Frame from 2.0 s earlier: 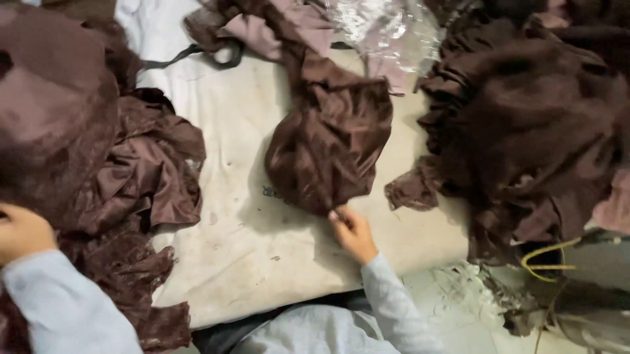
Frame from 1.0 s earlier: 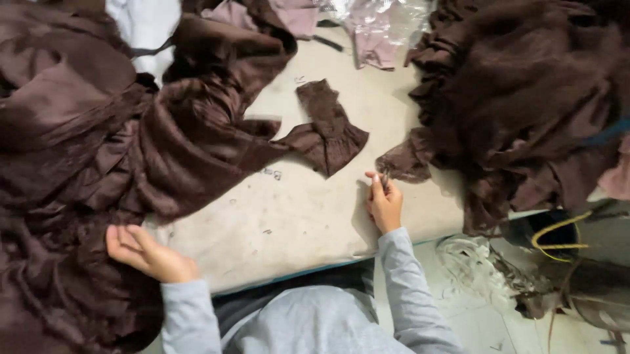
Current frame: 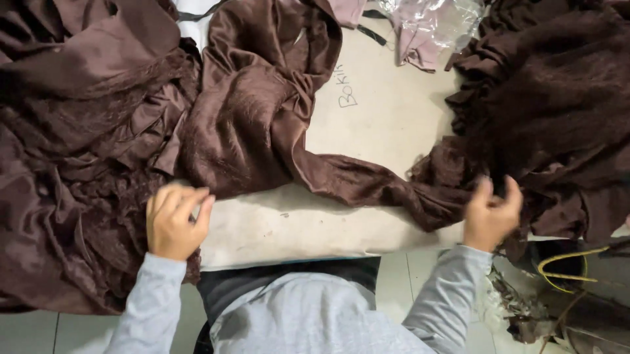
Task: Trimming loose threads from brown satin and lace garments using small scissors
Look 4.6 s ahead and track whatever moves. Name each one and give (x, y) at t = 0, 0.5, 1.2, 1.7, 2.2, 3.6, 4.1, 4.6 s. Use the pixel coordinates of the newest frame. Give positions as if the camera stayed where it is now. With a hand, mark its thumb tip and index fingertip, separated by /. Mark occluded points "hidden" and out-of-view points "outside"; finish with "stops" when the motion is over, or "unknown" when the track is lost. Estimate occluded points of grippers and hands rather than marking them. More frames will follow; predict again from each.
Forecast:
brown satin and lace dress with beaded neckline: (261, 123) (279, 131) (288, 182) (316, 104) (325, 67) (305, 129) (303, 108) (304, 110)
small red-handled thread snips: (489, 195) (412, 224) (398, 184) hidden hidden (362, 121) (369, 113) (359, 131)
left hand: (212, 197)/(208, 196) (272, 117)/(266, 83) (252, 123)/(268, 79) unknown
right hand: (479, 182)/(504, 179) (396, 225)/(393, 224) (379, 198)/(395, 162) (542, 37)/(557, 36) (490, 85)/(502, 96) (356, 125)/(351, 102) (351, 114)/(350, 111) (339, 134)/(340, 130)

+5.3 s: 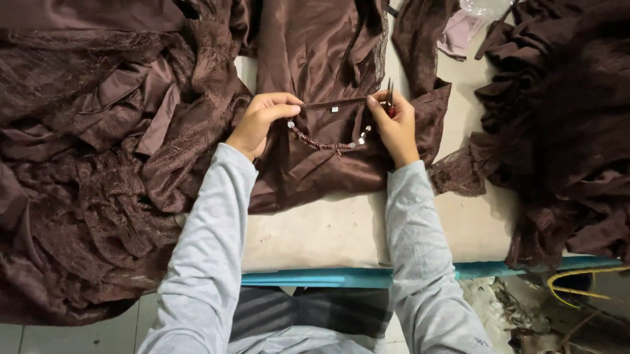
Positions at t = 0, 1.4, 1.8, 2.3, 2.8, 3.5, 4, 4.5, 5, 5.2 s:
brown satin and lace dress with beaded neckline: (325, 84) (322, 91) (323, 89) (317, 102) (311, 140) (314, 145) (313, 137) (316, 130) stops
small red-handled thread snips: (390, 102) (329, 131) (330, 131) (366, 156) (341, 264) (355, 229) (367, 231) (341, 240) (349, 237) (355, 237)
left hand: (298, 110)/(304, 106) (301, 123)/(311, 80) (301, 123)/(311, 81) (269, 127)/(271, 89) (303, 245)/(293, 240) (316, 239)/(313, 242) (301, 227)/(296, 224) (306, 219)/(301, 211) (312, 224)/(298, 197) (313, 223)/(302, 197)
right hand: (369, 98)/(372, 98) (321, 136)/(332, 127) (323, 131)/(334, 131) (340, 169)/(361, 165) (333, 260)/(329, 251) (325, 227)/(341, 214) (375, 236)/(366, 208) (327, 238)/(339, 226) (334, 236)/(349, 220) (330, 235)/(349, 219)

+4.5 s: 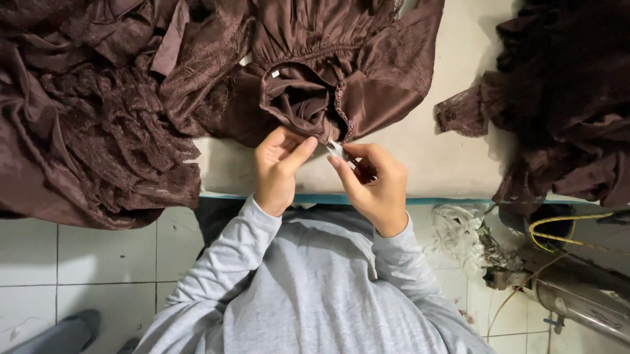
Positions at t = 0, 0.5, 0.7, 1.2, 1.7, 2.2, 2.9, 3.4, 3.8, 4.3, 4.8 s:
brown satin and lace dress with beaded neckline: (330, 49) (327, 45) (327, 46) (326, 44) (325, 48) (323, 45) (324, 49) (324, 59) (323, 66) (351, 68) (329, 69)
small red-handled thread snips: (346, 158) (355, 153) (360, 151) (356, 148) (359, 149) (353, 142) (350, 144) (374, 144) (376, 146) (400, 156) (409, 144)
left hand: (315, 139)/(311, 132) (321, 141)/(309, 117) (323, 140)/(313, 117) (321, 137)/(312, 116) (320, 132)/(307, 112) (317, 136)/(286, 105) (317, 142)/(288, 112) (314, 145)/(287, 114) (300, 156)/(296, 179) (345, 80)/(342, 76) (311, 63)/(299, 78)
right hand: (334, 156)/(345, 146) (341, 151)/(356, 138) (338, 149)/(356, 134) (342, 144)/(355, 135) (345, 148)/(362, 131) (337, 142)/(352, 129) (337, 139)/(347, 133) (349, 139)/(351, 149) (364, 138)/(362, 151) (370, 161)/(384, 148) (400, 163)/(401, 133)

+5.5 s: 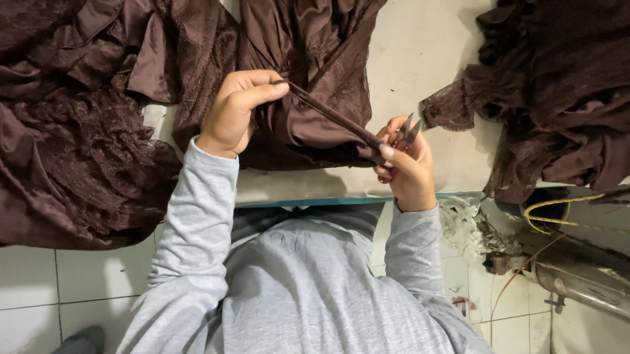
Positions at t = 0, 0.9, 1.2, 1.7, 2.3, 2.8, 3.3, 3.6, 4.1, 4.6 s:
brown satin and lace dress with beaded neckline: (300, 77) (303, 81) (300, 82) (302, 85) (301, 83) (301, 84) (299, 83) (307, 88) stops
small red-handled thread snips: (401, 141) (362, 153) (405, 124) (367, 159) (353, 161) (351, 161) (372, 152) (442, 130) (424, 128) (424, 121)
left hand: (279, 84)/(280, 93) (316, 130)/(337, 133) (309, 126)/(325, 138) (317, 136)/(335, 138) (325, 144)/(323, 166) (325, 137)/(295, 165) (337, 133)/(332, 152) (281, 137)/(292, 99) (270, 139)/(270, 155) (298, 155)/(304, 151)
right hand: (386, 149)/(391, 128) (335, 135)/(335, 135) (393, 119)/(387, 119) (351, 161)/(367, 137) (344, 160)/(346, 148) (345, 159)/(343, 150) (335, 153)/(340, 138) (401, 118)/(406, 120) (410, 120)/(404, 126) (416, 113)/(407, 111)

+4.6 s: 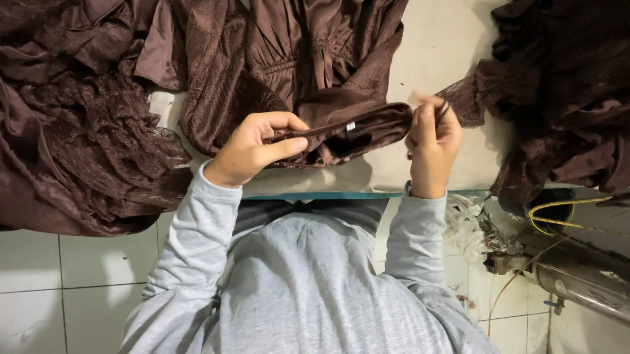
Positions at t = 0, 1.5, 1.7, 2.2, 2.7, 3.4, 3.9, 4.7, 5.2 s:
brown satin and lace dress with beaded neckline: (315, 79) (314, 76) (317, 77) (316, 75) (315, 78) (325, 92) (310, 94) (302, 108) (292, 121)
small red-handled thread snips: (436, 115) (436, 116) (430, 115) (423, 116) (430, 115) (371, 98) (354, 127) (316, 192) (431, 96)
left hand: (307, 146)/(312, 142) (279, 135)/(293, 111) (291, 135)/(294, 133) (290, 127)/(291, 136) (309, 148)/(310, 148) (331, 190)/(337, 183) (298, 107)/(302, 85) (292, 69)/outside (281, 130)/(272, 101)
right hand: (428, 106)/(418, 104) (420, 117)/(414, 127) (415, 115)/(409, 126) (409, 119)/(405, 127) (419, 115)/(415, 125) (350, 102)/(384, 69) (317, 185)/(321, 189) (301, 207)/(299, 211) (409, 87)/(410, 84)

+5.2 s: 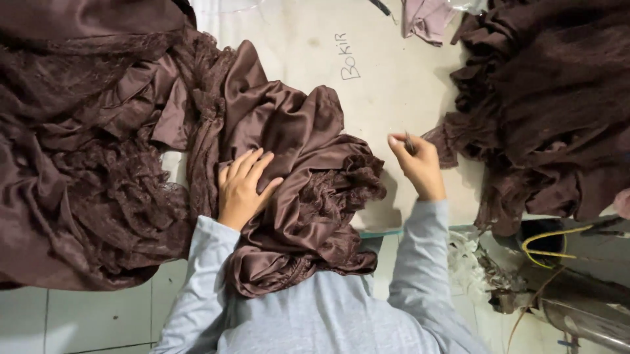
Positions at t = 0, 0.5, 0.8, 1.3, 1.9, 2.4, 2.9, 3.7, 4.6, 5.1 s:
brown satin and lace dress with beaded neckline: (290, 172) (286, 184) (285, 204) (283, 200) (283, 203) (284, 201) (281, 202) (268, 228) stops
small red-handled thread snips: (409, 146) (342, 133) (362, 148) (393, 172) (391, 181) hidden hidden (294, 211) (295, 222) (291, 225)
left hand: (281, 180)/(272, 156) (272, 160)/(264, 117) (303, 153)/(299, 153) (216, 158)/(210, 154) (238, 196)/(227, 171) (267, 172)/(261, 169) (270, 171)/(277, 167) (281, 200)/(283, 203) (280, 181)/(288, 181) (282, 182)/(289, 183)
right hand: (390, 139)/(391, 136) (326, 140)/(323, 136) (324, 175)/(323, 154) (372, 173)/(373, 167) (382, 180)/(375, 175) (353, 165)/(338, 156) (347, 172)/(331, 149) (290, 217)/(289, 211) (280, 236)/(277, 217) (279, 232)/(276, 224)

